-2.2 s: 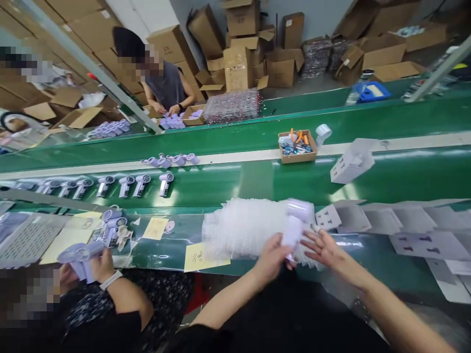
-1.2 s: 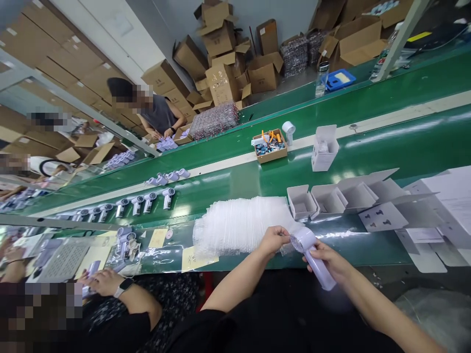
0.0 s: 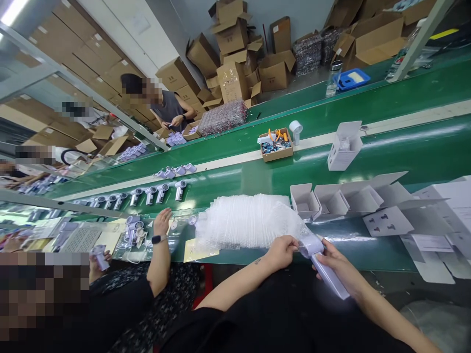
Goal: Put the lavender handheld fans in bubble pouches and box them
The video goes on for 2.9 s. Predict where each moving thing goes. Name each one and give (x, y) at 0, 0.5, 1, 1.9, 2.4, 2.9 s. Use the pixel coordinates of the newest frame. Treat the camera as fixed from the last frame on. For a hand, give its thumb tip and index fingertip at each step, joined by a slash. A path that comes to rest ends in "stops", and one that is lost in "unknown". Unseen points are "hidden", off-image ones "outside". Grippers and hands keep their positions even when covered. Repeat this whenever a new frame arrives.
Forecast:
lavender handheld fan: (322, 264) (332, 272) (326, 275) (321, 271) (369, 252) (417, 226)
clear bubble pouch: (292, 226) (303, 229) (302, 242) (319, 276) (370, 257) (415, 223)
small white product box: (388, 220) (388, 220) (388, 220) (388, 220) (388, 220) (368, 246)
left hand: (295, 249)/(300, 251) (311, 257)/(314, 253) (303, 265)/(308, 265) (302, 269)/(311, 255) (363, 262)/(362, 254) (401, 223)/(385, 206)
right hand: (314, 254)/(317, 237) (323, 255)/(325, 256) (317, 258)/(316, 257) (347, 293)/(359, 314) (405, 246)/(407, 254) (397, 248)/(394, 229)

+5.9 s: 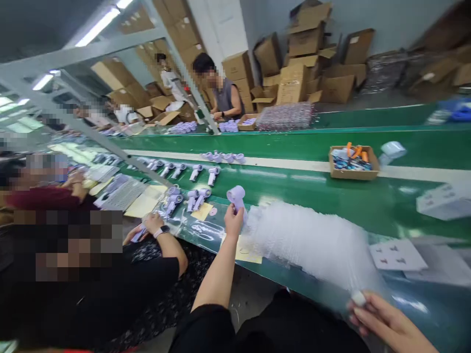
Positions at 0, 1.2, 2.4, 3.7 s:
lavender handheld fan: (236, 200) outside outside outside
clear bubble pouch: hidden (413, 313) (386, 283) (461, 297)
left hand: (244, 209)/(241, 205) (399, 291)/(399, 293) (387, 311)/(392, 310) (431, 264)/(411, 265)

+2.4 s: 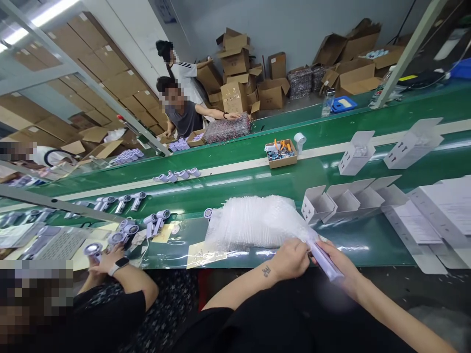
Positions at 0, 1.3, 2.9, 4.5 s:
lavender handheld fan: (324, 260) (315, 216) hidden hidden
lavender handheld fan: (208, 215) (208, 215) (208, 215) (198, 208)
clear bubble pouch: (299, 229) (314, 216) (313, 200) hidden
clear bubble pouch: hidden (322, 243) (322, 243) (299, 246)
small white product box: (318, 206) (318, 206) (306, 202) (339, 161)
left hand: (301, 247)/(304, 245) (298, 203)/(295, 209) (320, 214)/(317, 207) (204, 214)/(204, 213)
right hand: (311, 240)/(315, 241) (327, 197)/(321, 189) (323, 188)/(322, 191) (301, 251)/(297, 241)

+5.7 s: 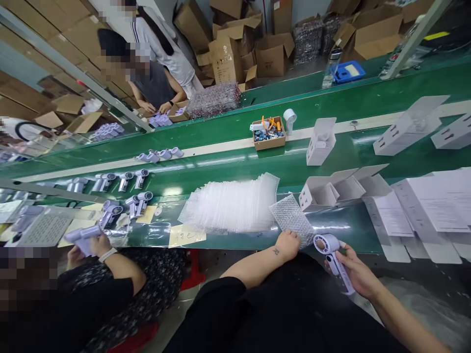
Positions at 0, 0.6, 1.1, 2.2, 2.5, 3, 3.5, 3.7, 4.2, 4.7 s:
lavender handheld fan: (334, 261) (339, 263) (313, 259) (311, 266) (311, 256) (311, 236) (325, 183) (329, 184) (332, 185) hidden
clear bubble pouch: (291, 218) (292, 221) (290, 215) (284, 225) (308, 250) (316, 241) (333, 182) (337, 183) (347, 185) (355, 202)
small white product box: (318, 194) (318, 194) (318, 194) (318, 194) (318, 194) (318, 194) (313, 197) (311, 198) (307, 199) (306, 191)
left hand: (298, 245)/(296, 243) (292, 236)/(294, 237) (289, 231)/(293, 232) (300, 252)/(306, 245) (297, 243)/(304, 231) (300, 246)/(305, 215) (307, 181)/(301, 182) (315, 184)/(310, 179) (317, 191)/(311, 183) (326, 197)/(329, 190)
right hand: (336, 251)/(335, 244) (336, 259)/(334, 239) (305, 251)/(305, 234) (308, 248)/(312, 252) (321, 252)/(325, 262) (315, 229)/(314, 239) unknown

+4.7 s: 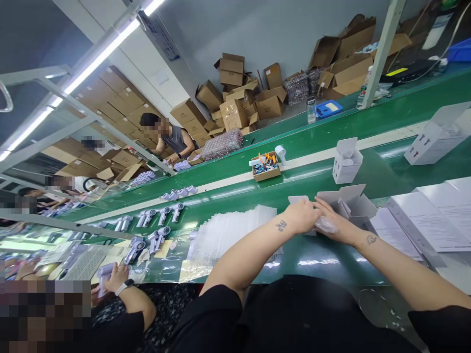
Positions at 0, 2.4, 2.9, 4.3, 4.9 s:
lavender handheld fan: hidden (172, 239) (301, 248) (296, 279) (296, 285)
clear bubble pouch: hidden (252, 242) (278, 252) (280, 232) (280, 240)
small white product box: (307, 217) (332, 167) stops
left hand: (309, 221)/(313, 215) (172, 248)/(167, 244) (281, 265)/(283, 250) (276, 246)/(277, 246) (279, 247)/(280, 246)
right hand: (314, 227)/(306, 212) (246, 273)/(250, 267) (291, 243)/(297, 241) (290, 271)/(295, 258) (290, 276)/(294, 267)

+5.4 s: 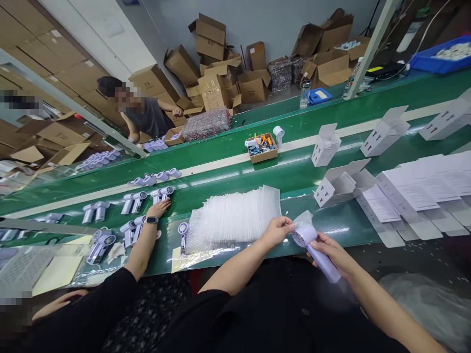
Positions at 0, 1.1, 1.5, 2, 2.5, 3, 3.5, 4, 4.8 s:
lavender handheld fan: (316, 251) (320, 226) (314, 209) (309, 191) (311, 209) hidden hidden hidden hidden
lavender handheld fan: (183, 235) (183, 235) (183, 235) (183, 235) (183, 235) (183, 235) (182, 237) (174, 227) (341, 237)
clear bubble pouch: (302, 226) (319, 226) (313, 209) (308, 190) (311, 209) (299, 193) hidden hidden hidden
small white product box: (332, 188) (332, 188) (334, 186) (306, 216) (305, 214) (300, 192) (300, 173) (299, 156) (299, 156)
left hand: (296, 227)/(294, 229) (322, 242)/(313, 201) (301, 201)/(297, 204) (296, 186)/(290, 188) (312, 220)/(311, 212) (302, 215)/(300, 200) (183, 248)/(181, 244) (172, 237)/(173, 237) (293, 230)/(296, 230)
right hand: (311, 242)/(308, 234) (330, 221)/(332, 227) (347, 190)/(352, 191) (319, 212)/(315, 198) (307, 224)/(309, 206) (303, 198)/(302, 184) unknown

